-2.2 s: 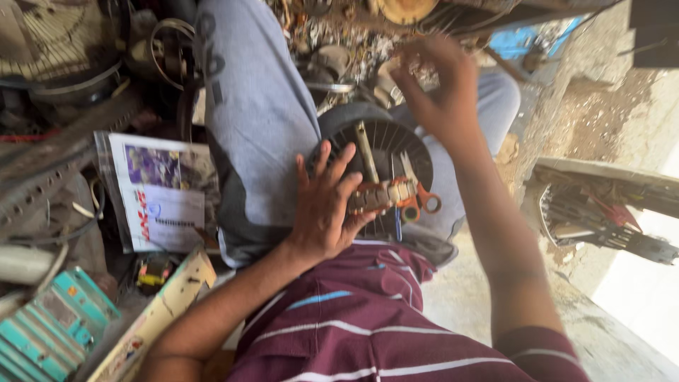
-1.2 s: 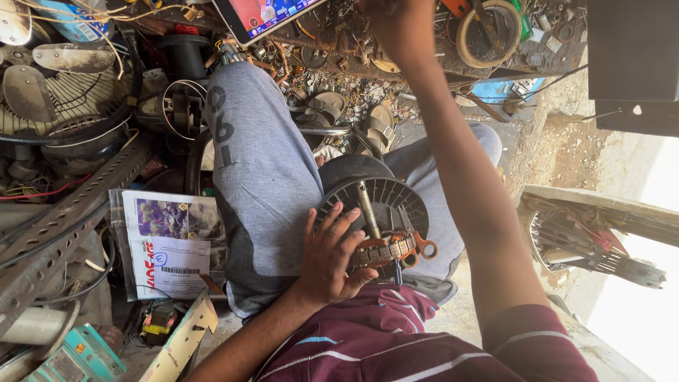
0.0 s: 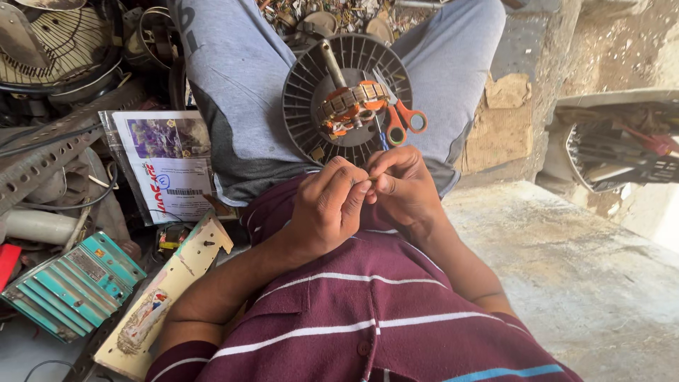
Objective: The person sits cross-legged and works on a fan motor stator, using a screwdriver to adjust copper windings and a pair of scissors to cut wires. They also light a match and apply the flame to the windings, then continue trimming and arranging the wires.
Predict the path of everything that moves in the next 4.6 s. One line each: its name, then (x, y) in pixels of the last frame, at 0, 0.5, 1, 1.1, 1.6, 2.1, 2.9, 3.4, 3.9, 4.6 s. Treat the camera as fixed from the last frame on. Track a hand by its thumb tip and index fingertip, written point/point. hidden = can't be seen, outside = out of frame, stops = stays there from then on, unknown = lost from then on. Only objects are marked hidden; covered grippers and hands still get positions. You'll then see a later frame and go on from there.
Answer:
small yellowish insulation paper strip: (370, 183) (373, 177) (365, 165) (369, 161) (371, 155) (377, 160) (365, 154) (372, 149) (362, 103) (353, 103)
left hand: (367, 180)/(362, 181) (374, 177)/(365, 178) (367, 165)/(358, 161) (372, 167)/(361, 163) (369, 149)/(366, 149) (375, 152)/(372, 149) (368, 151)/(364, 148) (366, 152)/(361, 144) (349, 116)/(339, 95) (340, 110)/(335, 81)
right hand: (384, 182)/(377, 174) (377, 175)/(374, 172) (373, 169)/(372, 165) (374, 167)/(373, 160) (377, 154)/(372, 150) (380, 159)/(379, 155) (366, 163)/(371, 153) (372, 152)/(377, 143) (364, 111)/(370, 110) (352, 106)/(359, 100)

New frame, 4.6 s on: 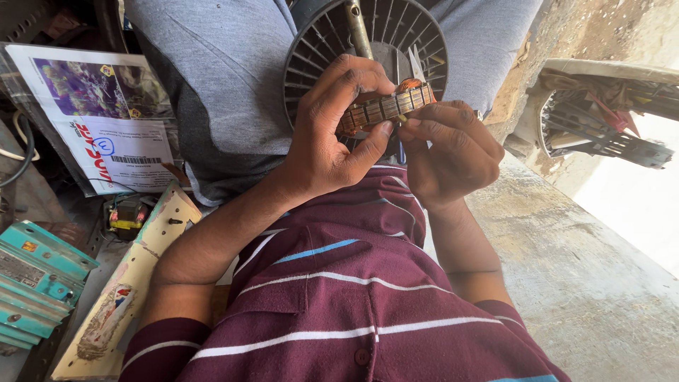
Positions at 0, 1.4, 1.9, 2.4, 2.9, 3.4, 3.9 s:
fan motor stator with shaft: (384, 108) (380, 105) (384, 110) (381, 114) (372, 105) (384, 103) (400, 108)
left hand: (384, 126)/(387, 91) (385, 127)/(383, 97) (375, 129)/(383, 97) (383, 124)/(372, 90) (378, 120)/(360, 91) (392, 133)/(377, 100) (421, 122)/(396, 74)
right hand: (397, 120)/(414, 120) (395, 119)/(391, 119) (387, 131)/(389, 123) (389, 121)/(405, 97) (374, 114)/(378, 91) (443, 97)/(415, 66) (517, 120)/(471, 46)

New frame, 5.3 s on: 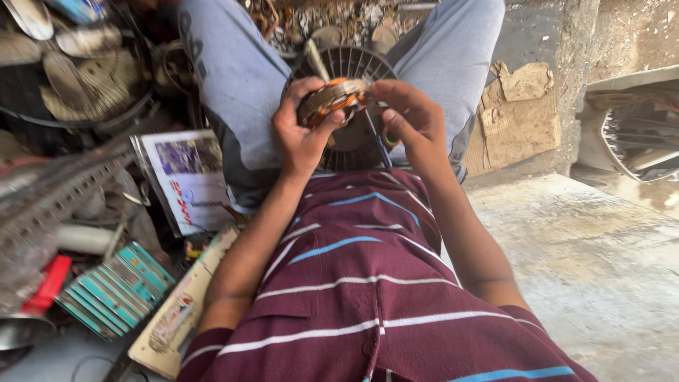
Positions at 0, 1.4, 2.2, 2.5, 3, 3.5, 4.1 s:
orange-handled scissors: (388, 134) (380, 114) (382, 194) (368, 191) (367, 187) (403, 97) (376, 110)
small yellowish insulation paper strip: hidden (327, 147) (336, 145) (339, 151) (338, 155) (323, 152) (334, 161)
left hand: (344, 110)/(321, 83) (325, 156)/(325, 157) (332, 149)/(329, 142) (334, 154)/(332, 149) (334, 159)/(334, 156) (321, 155)/(313, 133) (329, 161)/(315, 152)
right hand: (383, 115)/(381, 90) (376, 133)/(374, 116) (374, 209)/(371, 181) (358, 215)/(356, 185) (357, 212)/(355, 183) (391, 119)/(410, 110) (370, 148)/(371, 139)

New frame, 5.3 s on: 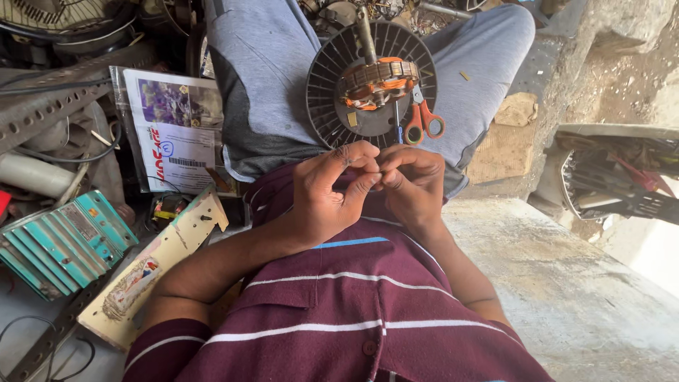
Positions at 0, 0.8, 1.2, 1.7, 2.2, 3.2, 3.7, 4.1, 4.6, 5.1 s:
small yellowish insulation paper strip: (380, 173) (383, 169) (384, 167) (390, 177) (388, 180) hidden hidden (382, 89) (376, 87) (369, 87)
left hand: (378, 171)/(372, 149) (381, 170)/(372, 164) (383, 168)/(378, 162) (386, 169)/(381, 169) (389, 173)/(386, 167) (383, 146)/(385, 139) (389, 128)/(385, 115) (369, 88)/(361, 59) (368, 89)/(362, 63) (364, 86)/(359, 60)
right hand: (387, 178)/(384, 171) (383, 168)/(387, 165) (386, 164)/(390, 161) (399, 174)/(396, 164) (391, 181)/(392, 173) (386, 157)/(392, 145) (392, 128)/(398, 125) (387, 87)/(388, 94) (379, 91)/(378, 90) (373, 92)/(369, 87)

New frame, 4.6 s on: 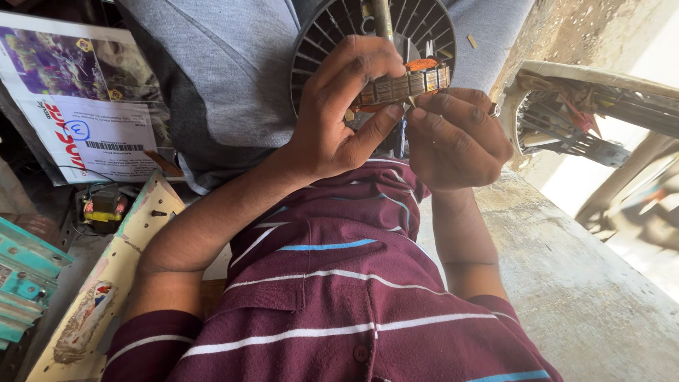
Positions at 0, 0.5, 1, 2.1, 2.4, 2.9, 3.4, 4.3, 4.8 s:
left hand: (403, 108)/(400, 71) (400, 105)/(398, 68) (395, 101)/(397, 69) (386, 104)/(389, 71) (385, 102)/(390, 68) (389, 101)/(393, 66) (395, 101)/(385, 61) (391, 99)/(379, 58) (405, 128)/(402, 66)
right hand: (411, 103)/(417, 110) (402, 103)/(404, 105) (417, 97)/(412, 101) (398, 95)/(400, 103) (398, 102)/(400, 102) (407, 94)/(411, 94) (402, 91)/(421, 83) (429, 83)/(452, 67) (391, 143)/(395, 134)

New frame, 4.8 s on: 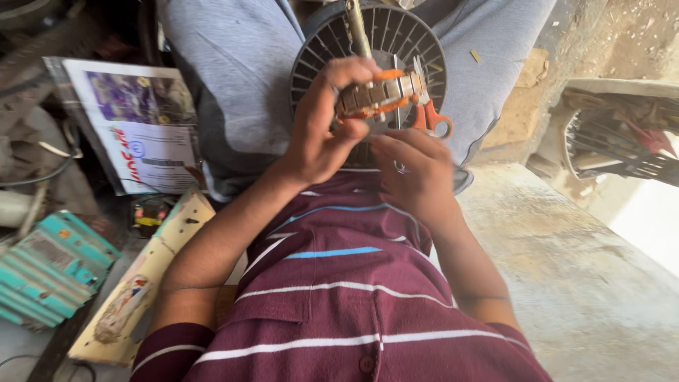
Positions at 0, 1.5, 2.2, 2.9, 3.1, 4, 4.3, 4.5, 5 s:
small yellowish insulation paper strip: hidden hidden outside (410, 203) (411, 202) (405, 193) stops
left hand: (363, 125)/(364, 72) outside outside (413, 213)/(404, 208) (413, 208)/(405, 206) (406, 196)/(399, 195) (403, 196)/(401, 194) (408, 188)/(405, 190) (410, 196)/(406, 186)
right hand: (377, 148)/(376, 138) outside outside (417, 203)/(415, 194) (423, 200)/(416, 189) (407, 197)/(411, 190) (407, 186)/(442, 176) (397, 205)/(422, 173) (404, 183)/(410, 184)

